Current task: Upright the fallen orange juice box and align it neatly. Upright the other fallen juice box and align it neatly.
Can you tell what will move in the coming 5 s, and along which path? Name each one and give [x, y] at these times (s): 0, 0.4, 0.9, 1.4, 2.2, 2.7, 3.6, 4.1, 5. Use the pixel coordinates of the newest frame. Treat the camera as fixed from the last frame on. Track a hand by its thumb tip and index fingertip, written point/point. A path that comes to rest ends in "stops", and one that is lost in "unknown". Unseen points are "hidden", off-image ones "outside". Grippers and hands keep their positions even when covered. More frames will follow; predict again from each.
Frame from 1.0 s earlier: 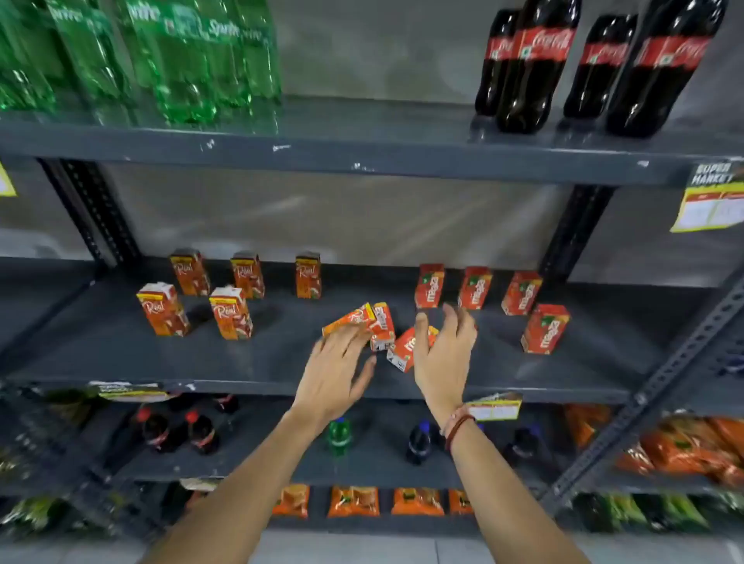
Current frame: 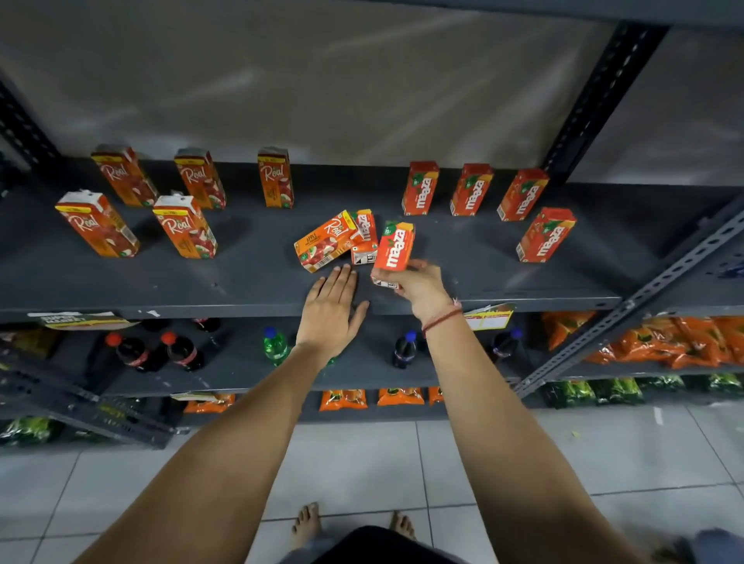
red Maaza juice box: [394, 251] [380, 256] [415, 246] [487, 233] stops
red Maaza juice box: [365, 236] [365, 236] [365, 236] [365, 236] [365, 236] [358, 232] [383, 238] [444, 236] [440, 235]
left hand: [364, 302]/[349, 280] [365, 303]/[349, 280] [363, 301]/[349, 280] [367, 297]/[349, 279] [363, 302]/[347, 280] [363, 302]/[348, 277] [364, 302]/[347, 279] [366, 297]/[349, 281] [322, 301]/[320, 296]
right hand: [364, 273]/[389, 268] [360, 292]/[386, 268] [393, 279]/[413, 260] [472, 262]/[492, 241] [361, 259]/[376, 257] [344, 250]/[359, 244] [370, 273]/[388, 253] [419, 259]/[439, 241] [355, 262]/[365, 267]

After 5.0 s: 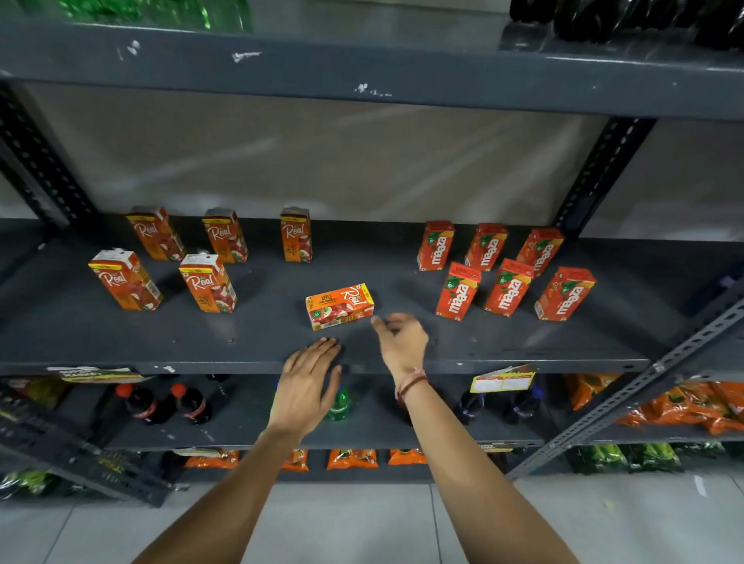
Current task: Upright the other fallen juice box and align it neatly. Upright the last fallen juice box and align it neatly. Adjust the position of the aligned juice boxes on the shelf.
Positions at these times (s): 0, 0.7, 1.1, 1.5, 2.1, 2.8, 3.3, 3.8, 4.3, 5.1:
red Maaza juice box: [509, 287] [509, 287] [509, 287] [509, 287] [509, 287] [509, 287] [509, 287] [509, 287] [485, 294] [501, 294]
red Maaza juice box: [458, 292] [458, 292] [458, 292] [458, 292] [458, 292] [458, 292] [458, 292] [458, 292] [430, 298] [448, 293]
orange Real juice box: [339, 306] [323, 295] [309, 292] [297, 295] [294, 288] [278, 282] [276, 282] [288, 279] stops
left hand: [340, 360]/[337, 352] [286, 341]/[276, 328] [283, 342]/[278, 328] [282, 341]/[276, 327] [282, 341]/[276, 327] [283, 342]/[277, 326] [285, 343]/[278, 325] [410, 334]/[401, 314] [447, 322]/[420, 311] [471, 317]/[437, 304]
right hand: [373, 319]/[383, 324] [295, 293]/[342, 293] [301, 308]/[315, 305] [300, 328]/[316, 304] [299, 319]/[319, 292] [283, 312]/[298, 288] [284, 312]/[301, 286] [476, 320]/[483, 318] [461, 308]/[488, 302] [481, 312]/[502, 298]

